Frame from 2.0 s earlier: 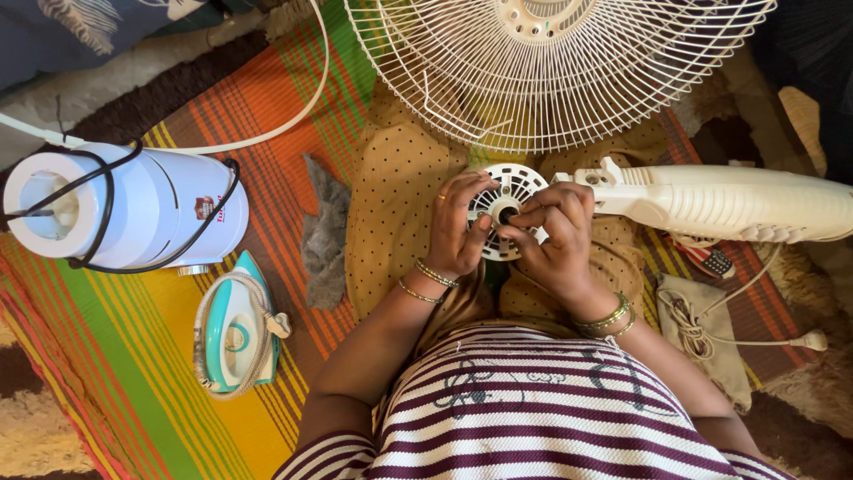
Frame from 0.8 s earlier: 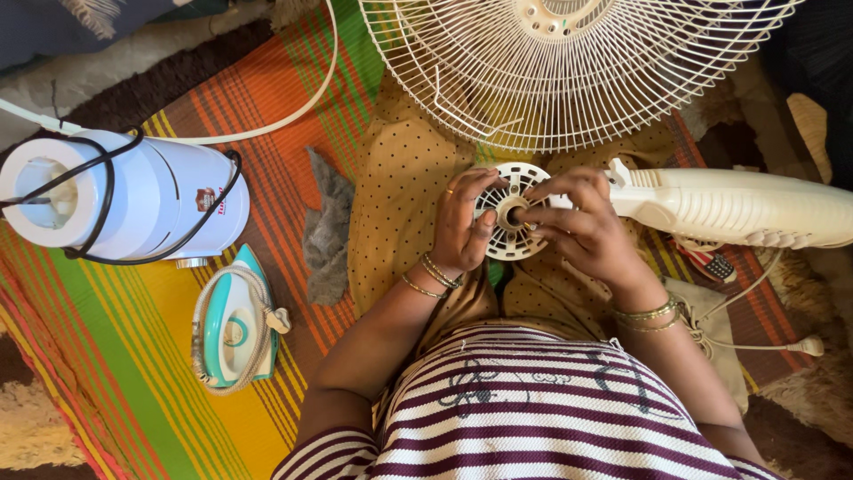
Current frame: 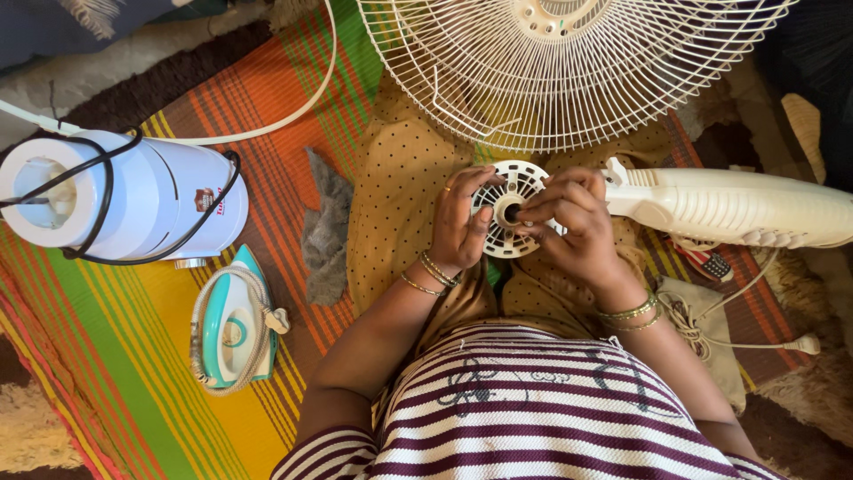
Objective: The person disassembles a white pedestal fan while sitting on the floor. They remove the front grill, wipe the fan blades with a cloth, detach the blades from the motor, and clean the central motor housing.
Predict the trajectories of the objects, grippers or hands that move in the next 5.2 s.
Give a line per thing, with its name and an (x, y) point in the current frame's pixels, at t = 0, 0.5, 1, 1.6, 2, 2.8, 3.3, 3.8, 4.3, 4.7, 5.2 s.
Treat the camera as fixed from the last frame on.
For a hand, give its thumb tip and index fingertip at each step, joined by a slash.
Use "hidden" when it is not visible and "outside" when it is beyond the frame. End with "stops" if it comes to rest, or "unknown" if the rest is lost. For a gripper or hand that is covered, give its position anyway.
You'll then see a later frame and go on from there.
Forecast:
white fan body with motor housing: (653, 199) (653, 200) (653, 202) (652, 195) (651, 195) (655, 198) (688, 200) (674, 193) (679, 194) (678, 194) (685, 192)
beige cloth: (705, 336) (705, 336) (705, 336) (705, 336) (705, 336) (705, 336) (705, 336) (726, 345) (670, 300) (669, 303) (714, 301)
left hand: (488, 208)/(492, 168) (488, 208)/(492, 168) (484, 201)/(499, 174) (477, 192)/(493, 167) (485, 193)/(495, 167) (490, 198)/(495, 162) (504, 199)/(499, 161) (500, 186)/(501, 156) (494, 195)/(503, 159) (479, 194)/(499, 160) (486, 201)/(513, 171)
right hand: (518, 229)/(525, 216) (516, 230)/(522, 213) (575, 195)/(580, 192) (559, 197)/(565, 200) (559, 198)/(565, 202) (559, 202)/(566, 206) (611, 225)/(609, 230) (660, 276)/(681, 267) (672, 277)/(689, 281) (686, 269)/(715, 277) (736, 298)/(730, 294)

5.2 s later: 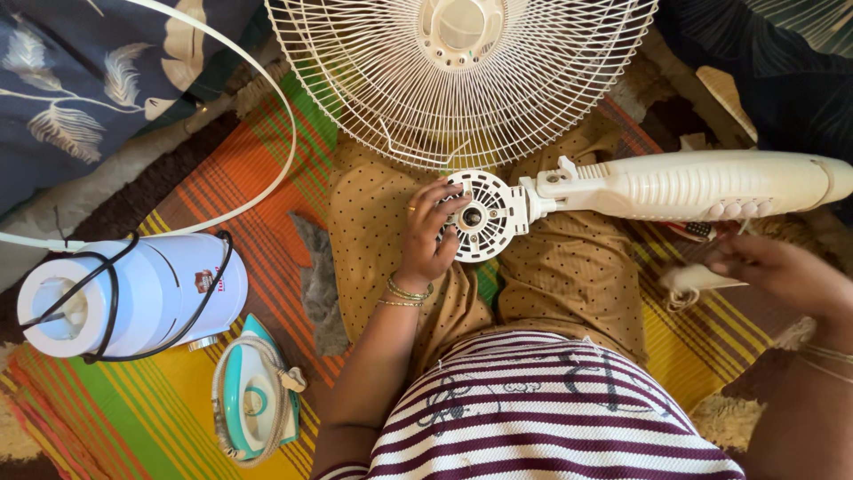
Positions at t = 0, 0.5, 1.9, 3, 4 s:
white fan body with motor housing: (626, 187) (636, 192) (607, 207) (607, 194) (607, 193)
beige cloth: (704, 277) hidden (521, 191) (543, 181) (537, 177)
left hand: (450, 231)/(467, 199) (451, 230)/(471, 197) (474, 245)/(463, 196) (452, 213)/(454, 195) (440, 202)/(449, 192)

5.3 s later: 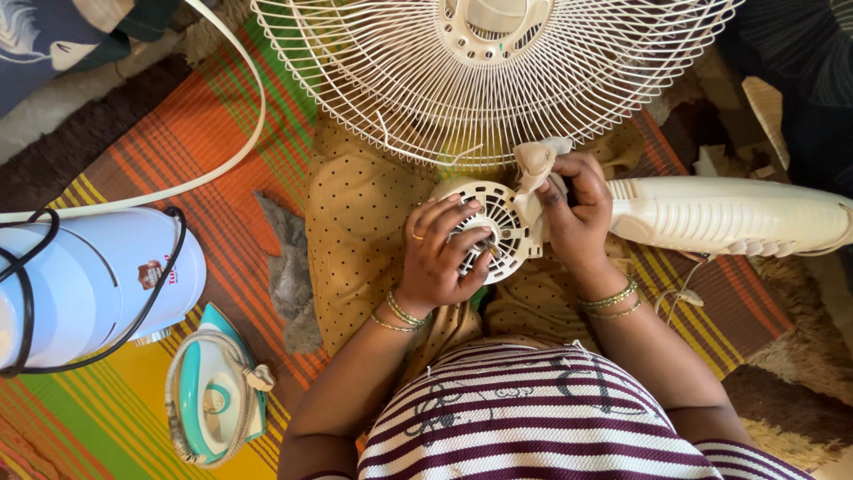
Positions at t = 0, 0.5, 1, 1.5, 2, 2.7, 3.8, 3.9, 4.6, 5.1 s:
white fan body with motor housing: (637, 211) (631, 213) (632, 212) (630, 212) (631, 214) (600, 190) (628, 166) (628, 166) (628, 166) (700, 188)
beige cloth: (536, 169) (527, 171) (518, 177) (501, 172) (519, 172) (590, 250) hidden hidden (781, 321) (781, 321)
grey cloth: (292, 276) (292, 276) (292, 276) (292, 276) (292, 276) (292, 276) (292, 276) (272, 275) (374, 371) (677, 215)
left hand: (487, 253)/(482, 228) (442, 211)/(445, 177) (432, 200)/(452, 179) (418, 210)/(460, 178) (447, 210)/(462, 178) (422, 189)/(436, 163) (302, 266)/(273, 244) (319, 280)/(300, 261) (414, 254)/(385, 193) (524, 221)/(501, 149)
right hand: (537, 181)/(543, 169) (526, 186)/(536, 171) (521, 190)/(526, 177) (490, 212)/(476, 184) (494, 211)/(466, 196) (560, 282)/(536, 261) (663, 246)/(656, 228) (656, 236)/(650, 220) (585, 260)/(573, 204) (672, 166)/(665, 143)

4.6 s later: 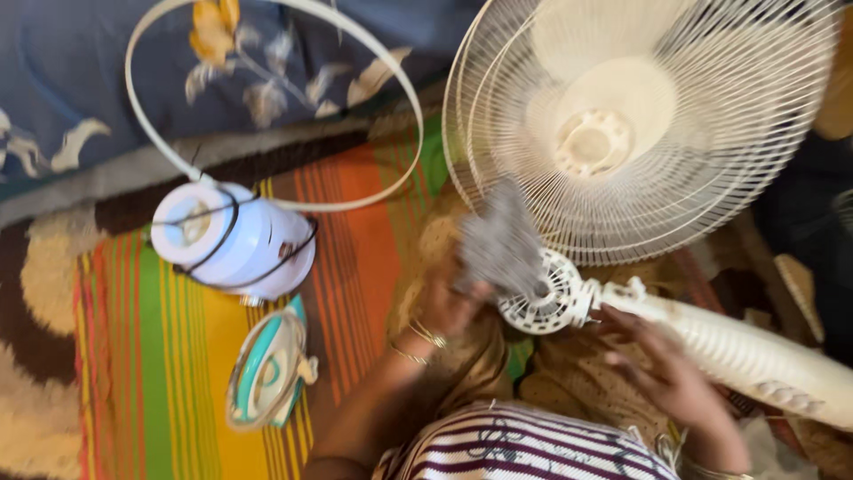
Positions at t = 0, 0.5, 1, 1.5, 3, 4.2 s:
white fan body with motor housing: (666, 324) (729, 354) (682, 343) (691, 341) (706, 327) (706, 327)
grey cloth: (501, 243) (687, 322) (615, 279) (644, 276) (661, 280) (687, 277)
white wire fan grill: (602, 133) (602, 133) (602, 133) (602, 133) (602, 133) (634, 121)
left hand: (485, 290)/(476, 248) (568, 309)/(562, 252) (564, 289)/(555, 249) (565, 294)/(563, 245) (472, 228)/(468, 218) (473, 202)/(499, 198)
right hand: (612, 363)/(610, 314) (695, 308)/(692, 292) (591, 319)/(592, 307) (564, 295)/(564, 282) (661, 299)/(670, 282) (734, 225)/(705, 213)

